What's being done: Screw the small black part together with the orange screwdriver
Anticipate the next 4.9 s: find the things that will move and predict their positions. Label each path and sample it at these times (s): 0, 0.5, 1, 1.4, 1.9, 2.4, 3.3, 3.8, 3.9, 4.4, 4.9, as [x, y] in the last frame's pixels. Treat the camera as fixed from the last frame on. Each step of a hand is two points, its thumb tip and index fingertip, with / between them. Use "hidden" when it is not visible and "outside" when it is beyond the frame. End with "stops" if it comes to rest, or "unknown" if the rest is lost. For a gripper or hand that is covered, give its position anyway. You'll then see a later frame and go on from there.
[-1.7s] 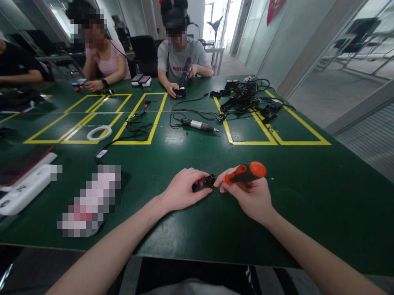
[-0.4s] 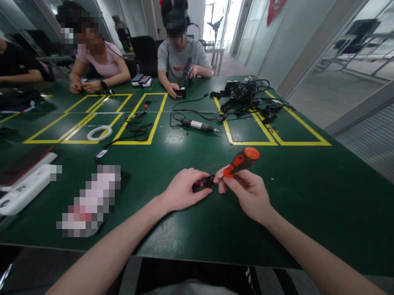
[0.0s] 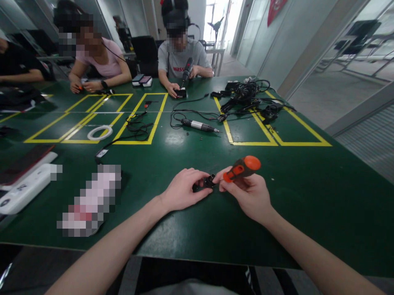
orange and black screwdriver: [237, 171] [239, 175] [240, 171] [237, 165] [234, 162] [239, 166] [235, 162] [238, 168] [238, 168] [242, 166] [245, 165]
left hand: [211, 191]/[210, 183] [211, 191]/[210, 183] [211, 191]/[210, 183] [211, 191]/[210, 183] [210, 191]/[210, 184] [210, 191]/[210, 183] [211, 191]/[210, 184] [211, 191]/[210, 183] [211, 191]/[210, 183] [211, 191]/[211, 181] [213, 193]/[214, 175]

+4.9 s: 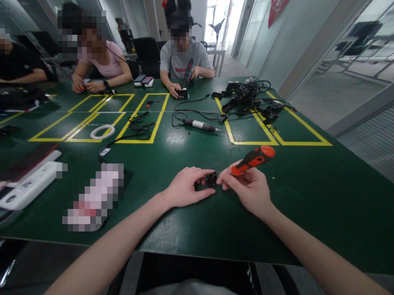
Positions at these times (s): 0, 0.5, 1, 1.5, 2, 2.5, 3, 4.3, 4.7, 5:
orange and black screwdriver: [246, 163] [239, 154] [238, 161] [236, 160] [242, 162] [223, 145] [236, 146] [239, 150] [236, 149] [229, 149]
left hand: [214, 192]/[215, 174] [213, 189]/[213, 179] [212, 189]/[209, 183] [214, 195]/[212, 175] [212, 195]/[212, 178] [213, 183]/[210, 173] [217, 190]/[198, 178] [217, 185]/[202, 178] [214, 184]/[216, 158] [221, 196]/[232, 168]
right hand: [220, 175]/[223, 177] [224, 170]/[215, 171] [217, 174]/[222, 177] [220, 173]/[222, 175] [218, 175]/[223, 175] [216, 164]/[215, 174] [216, 164]/[233, 173] [213, 173]/[219, 167] [211, 173]/[217, 166] [214, 171]/[217, 171]

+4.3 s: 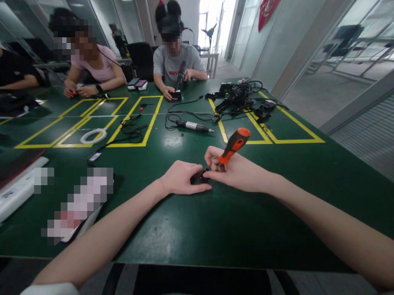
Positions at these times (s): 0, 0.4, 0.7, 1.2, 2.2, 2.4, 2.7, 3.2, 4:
orange and black screwdriver: [231, 150] [228, 150] [222, 150] [221, 151] [231, 149] [241, 152] [251, 155] [255, 157] [252, 151]
left hand: [211, 187]/[197, 180] [207, 187]/[208, 159] [215, 199]/[224, 169] [216, 194]/[226, 168] [207, 186]/[206, 179] [208, 187]/[205, 181] [212, 194]/[205, 183] stops
right hand: [206, 175]/[211, 168] [204, 175]/[210, 167] [208, 173]/[211, 173] [212, 186]/[203, 170] [243, 134]/[223, 137] [256, 133]/[237, 147] [263, 123]/[244, 160] [276, 124]/[260, 160] [265, 124]/[254, 159]

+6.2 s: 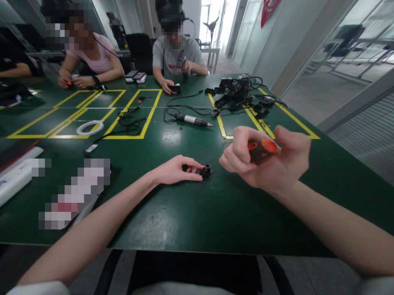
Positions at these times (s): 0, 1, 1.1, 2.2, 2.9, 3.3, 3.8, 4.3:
orange and black screwdriver: [252, 153] [254, 152] [252, 153] [254, 149] [244, 140] [245, 140] [256, 148] [257, 150]
small black part: [204, 172] [204, 173] [204, 173] [203, 173] [204, 173] [210, 181] stops
left hand: [204, 181]/[206, 174] [204, 181]/[207, 173] [206, 185]/[207, 174] [199, 187]/[207, 174] [206, 184]/[207, 176] [210, 192]/[213, 182] stops
right hand: [273, 120]/[254, 162] [286, 111]/[261, 164] [279, 121]/[254, 158] [267, 114]/[261, 159] [264, 112]/[246, 137] [266, 107]/[245, 141] [271, 113]/[260, 153] [267, 116]/[261, 155]

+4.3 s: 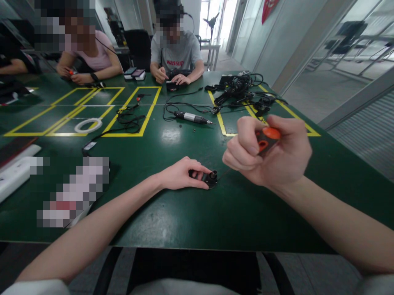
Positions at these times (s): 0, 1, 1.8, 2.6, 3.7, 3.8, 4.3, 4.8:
orange and black screwdriver: [259, 145] [256, 144] [252, 145] [258, 143] [263, 147] [262, 147] [261, 144] [232, 151]
left hand: [210, 189]/[213, 179] [209, 189]/[213, 179] [188, 176]/[200, 173] [199, 166]/[197, 169] [211, 190]/[210, 181] [211, 190]/[209, 182] [214, 192]/[206, 182] unknown
right hand: [269, 109]/[262, 151] [280, 115]/[261, 147] [272, 112]/[271, 146] [272, 115]/[264, 150] [279, 103]/[270, 158] [280, 110]/[265, 155] [278, 95]/[262, 159] [205, 168]/[223, 167]

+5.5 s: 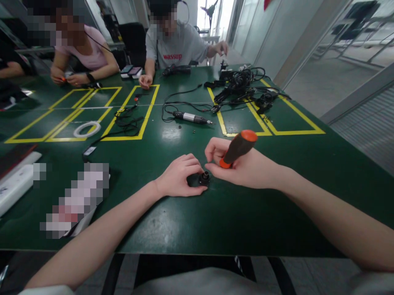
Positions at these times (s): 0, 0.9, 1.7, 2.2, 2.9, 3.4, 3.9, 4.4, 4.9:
orange and black screwdriver: [234, 152] [230, 152] [235, 154] [224, 147] [233, 152] [234, 156] [231, 150] stops

